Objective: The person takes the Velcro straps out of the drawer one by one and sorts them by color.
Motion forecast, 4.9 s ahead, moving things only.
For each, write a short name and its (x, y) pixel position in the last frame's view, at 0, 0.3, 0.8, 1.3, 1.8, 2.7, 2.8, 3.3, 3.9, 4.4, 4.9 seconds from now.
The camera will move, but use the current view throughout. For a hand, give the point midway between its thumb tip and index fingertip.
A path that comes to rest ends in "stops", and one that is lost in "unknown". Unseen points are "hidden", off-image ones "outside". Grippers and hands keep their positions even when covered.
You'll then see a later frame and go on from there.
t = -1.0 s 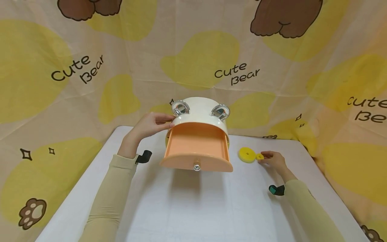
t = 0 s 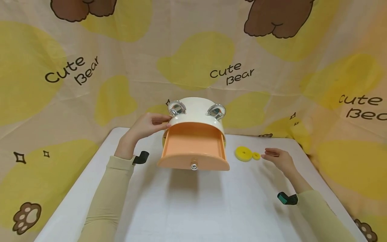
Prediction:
orange drawer: (194, 150) (194, 150) (194, 150) (194, 150) (194, 150) (194, 150) (194, 150) (194, 147) (194, 142) (193, 138) (194, 135)
right hand: (262, 152) (262, 150) (254, 150) (244, 157) (223, 168) (194, 173) (193, 172) (193, 165) (192, 155) (191, 150) (192, 143)

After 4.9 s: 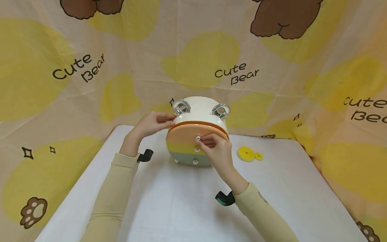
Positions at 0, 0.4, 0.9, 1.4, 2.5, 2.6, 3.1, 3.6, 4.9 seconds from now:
right hand: (197, 142) (197, 138) (197, 137) (199, 141) (195, 151) (195, 151) (195, 151) (195, 152) (195, 163)

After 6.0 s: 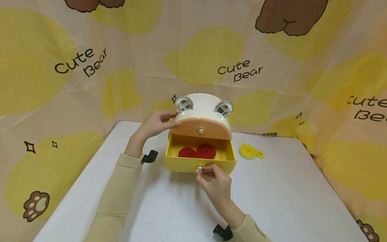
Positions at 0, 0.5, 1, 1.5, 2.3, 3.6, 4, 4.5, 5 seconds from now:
right hand: (198, 172) (197, 176) (196, 178) (196, 178) (195, 180) (212, 157) (211, 149) (204, 146) (198, 147)

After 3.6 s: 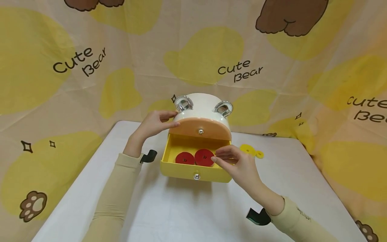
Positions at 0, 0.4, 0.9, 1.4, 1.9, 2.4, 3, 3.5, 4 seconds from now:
right hand: (212, 157) (211, 149) (204, 146) (197, 147) (196, 153) (196, 156) (197, 160) (198, 158) (202, 153)

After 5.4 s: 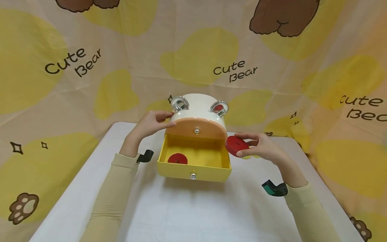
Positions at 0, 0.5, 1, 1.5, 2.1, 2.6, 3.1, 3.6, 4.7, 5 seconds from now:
red Velcro roll: (237, 146) (250, 151) (252, 156) (250, 161) stops
right hand: (234, 145) (247, 148) (250, 154) (248, 159) (247, 162) (246, 162) (245, 162) (245, 162) (249, 160) (251, 157)

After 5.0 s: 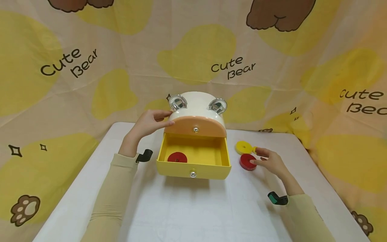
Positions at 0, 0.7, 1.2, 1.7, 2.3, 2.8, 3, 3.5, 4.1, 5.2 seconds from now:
right hand: (251, 154) (250, 147) (242, 144) (228, 141) (208, 143) (190, 145) (185, 146) (178, 156) (176, 160) (181, 156)

